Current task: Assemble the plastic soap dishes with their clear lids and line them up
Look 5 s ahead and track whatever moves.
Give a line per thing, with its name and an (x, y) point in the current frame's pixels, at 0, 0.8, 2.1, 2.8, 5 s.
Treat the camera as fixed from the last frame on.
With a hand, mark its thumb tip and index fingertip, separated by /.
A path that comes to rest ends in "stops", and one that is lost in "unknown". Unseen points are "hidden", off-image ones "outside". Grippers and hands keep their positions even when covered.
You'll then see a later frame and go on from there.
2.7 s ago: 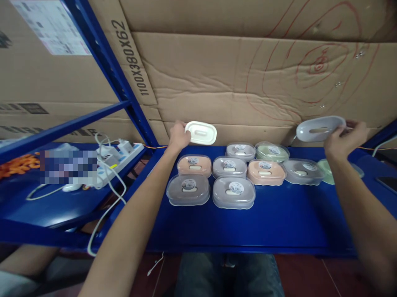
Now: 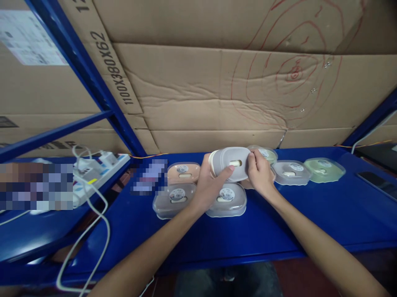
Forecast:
clear plastic lid: (264, 153) (249, 155) (229, 168) (228, 163) (203, 153)
cream soap dish tray: (214, 161) (217, 150) hidden hidden hidden
gray slotted soap dish body: (233, 163) (217, 150) (229, 172) (228, 167) (203, 156)
left hand: (234, 164)/(223, 155) (213, 152)/(208, 143) (224, 153)/(232, 158) (225, 158)/(224, 155) (221, 173)/(215, 163)
right hand: (250, 153)/(245, 157) (254, 146)/(249, 146) (230, 186)/(227, 159) (233, 173)/(232, 148) (210, 271)/(186, 274)

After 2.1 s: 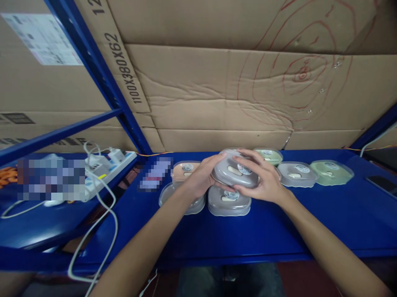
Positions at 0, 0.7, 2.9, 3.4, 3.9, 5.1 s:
clear plastic lid: (236, 167) (235, 162) (208, 152) stops
gray slotted soap dish body: (235, 171) (234, 166) (208, 155) stops
clear plastic lid: (229, 199) (229, 199) (229, 199) (229, 199) (229, 199) (250, 155)
gray slotted soap dish body: (229, 203) (229, 203) (229, 203) (229, 203) (229, 203) (250, 159)
cream soap dish tray: (228, 199) (228, 199) hidden hidden hidden (250, 158)
left hand: (230, 152)/(237, 158) (231, 157)/(230, 155) (225, 172)/(220, 162) (225, 171)/(220, 163) (224, 169)/(220, 165) (216, 183)/(211, 167)
right hand: (235, 186)/(232, 158) (238, 172)/(238, 147) (218, 266)/(196, 267) unknown

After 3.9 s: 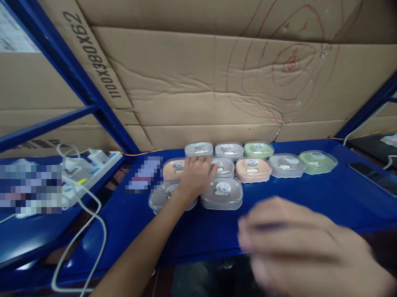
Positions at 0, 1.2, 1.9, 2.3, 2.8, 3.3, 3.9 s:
clear plastic lid: (222, 191) (242, 150) (237, 154) (228, 169) (248, 150) (223, 195) (217, 198)
gray slotted soap dish body: (222, 196) (241, 154) (236, 158) (228, 173) (207, 160) (193, 149) (209, 161)
cream soap dish tray: hidden (241, 153) (236, 157) (226, 173) (207, 160) stops
left hand: (217, 165)/(212, 161) (209, 179)/(203, 163) (215, 175)/(207, 156) (230, 185)/(220, 148) (207, 165)/(195, 142) (188, 149)/(182, 145) (212, 166)/(200, 150)
right hand: (262, 270)/(243, 258) (239, 164)/(244, 140) (235, 169)/(238, 143) (232, 190)/(225, 157) (264, 146)/(242, 145) (227, 212)/(218, 187) (226, 181)/(236, 168)

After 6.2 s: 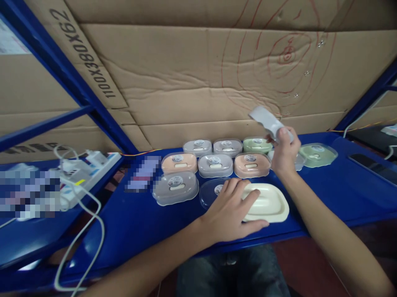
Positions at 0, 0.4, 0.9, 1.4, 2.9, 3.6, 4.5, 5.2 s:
gray slotted soap dish body: (269, 123) (302, 115) (282, 124) hidden (267, 128) (252, 143) (239, 162) (293, 162)
cream soap dish tray: (265, 203) (270, 188) (261, 178) (262, 178) (256, 180) stops
left hand: (269, 226)/(258, 195) (273, 200)/(260, 184) (260, 190)/(252, 175) (260, 190)/(252, 174) (247, 192)/(249, 186) (248, 192)/(243, 182) (238, 177)/(226, 148) (244, 194)/(244, 165)
right hand: (283, 128)/(277, 132) (312, 118)/(301, 122) (286, 125)/(283, 127) unknown

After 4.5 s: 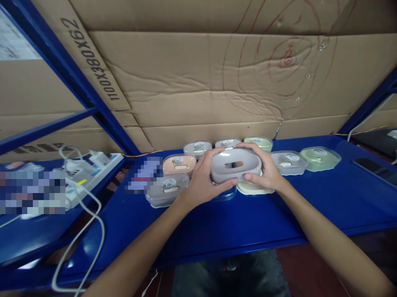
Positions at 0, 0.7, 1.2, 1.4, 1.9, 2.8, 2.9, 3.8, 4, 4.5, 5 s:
gray slotted soap dish body: (236, 166) hidden (307, 191) (299, 183) (294, 179) stops
clear plastic lid: (288, 160) (288, 160) (288, 160) (288, 160) (288, 160) (288, 160) (288, 160) (284, 142) (269, 141) (228, 157) (250, 137)
gray slotted soap dish body: (288, 164) (288, 164) (288, 164) (288, 164) (288, 164) (288, 164) (288, 164) (282, 146) (267, 144) (226, 163) (205, 144)
cream soap dish tray: (286, 164) (286, 164) (286, 164) (286, 164) hidden hidden hidden hidden hidden (229, 163) (207, 143)
left hand: (237, 180)/(225, 151) (244, 198)/(244, 168) (241, 199)/(244, 192) (241, 198)/(243, 191) (241, 197)/(242, 191) (242, 198)/(244, 189) (242, 198)/(244, 188) (244, 195)/(247, 179) (242, 184)/(232, 152) (234, 176)/(220, 149) (209, 151)/(191, 135)
right hand: (240, 179)/(237, 148) (295, 181)/(293, 158) (307, 202)/(298, 185) (300, 195)/(291, 183) (301, 189)/(290, 179) (300, 182)/(292, 166) (293, 167)/(289, 152) (274, 151)/(278, 133) (259, 155)/(263, 132) (230, 175)/(223, 143) (260, 130)/(244, 136)

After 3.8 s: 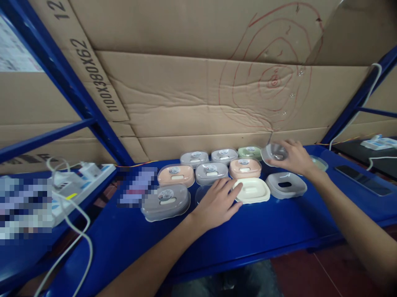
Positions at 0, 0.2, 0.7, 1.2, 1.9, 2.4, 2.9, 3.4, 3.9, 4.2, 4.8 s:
clear plastic lid: (276, 153) (264, 153) (229, 168) (247, 149) (209, 195) (210, 196) (212, 195) (217, 195) stops
gray slotted soap dish body: (275, 157) (263, 157) (228, 173) (205, 155) (195, 152) (196, 153) (202, 156) (223, 169) (258, 146) (276, 134) (298, 131)
cream soap dish tray: hidden hidden (228, 173) (206, 153) (196, 151) (199, 152) (204, 154) (225, 167) (227, 175) (234, 177) (260, 184)
left hand: (241, 203)/(243, 187) (239, 193)/(229, 161) (232, 185)/(217, 159) (208, 161)/(190, 146) (203, 157)/(182, 146) (205, 158)/(185, 146) (208, 160)/(189, 148) (227, 177)/(215, 156) (230, 181)/(216, 156) (237, 185)/(223, 176) (261, 194)/(254, 181)
right hand: (267, 160)/(270, 144) (254, 164)/(257, 142) (228, 183)/(221, 154) (254, 142)/(239, 146) (210, 211)/(208, 187) (213, 211)/(212, 187) (212, 212)/(216, 183) (233, 172)/(230, 154) unknown

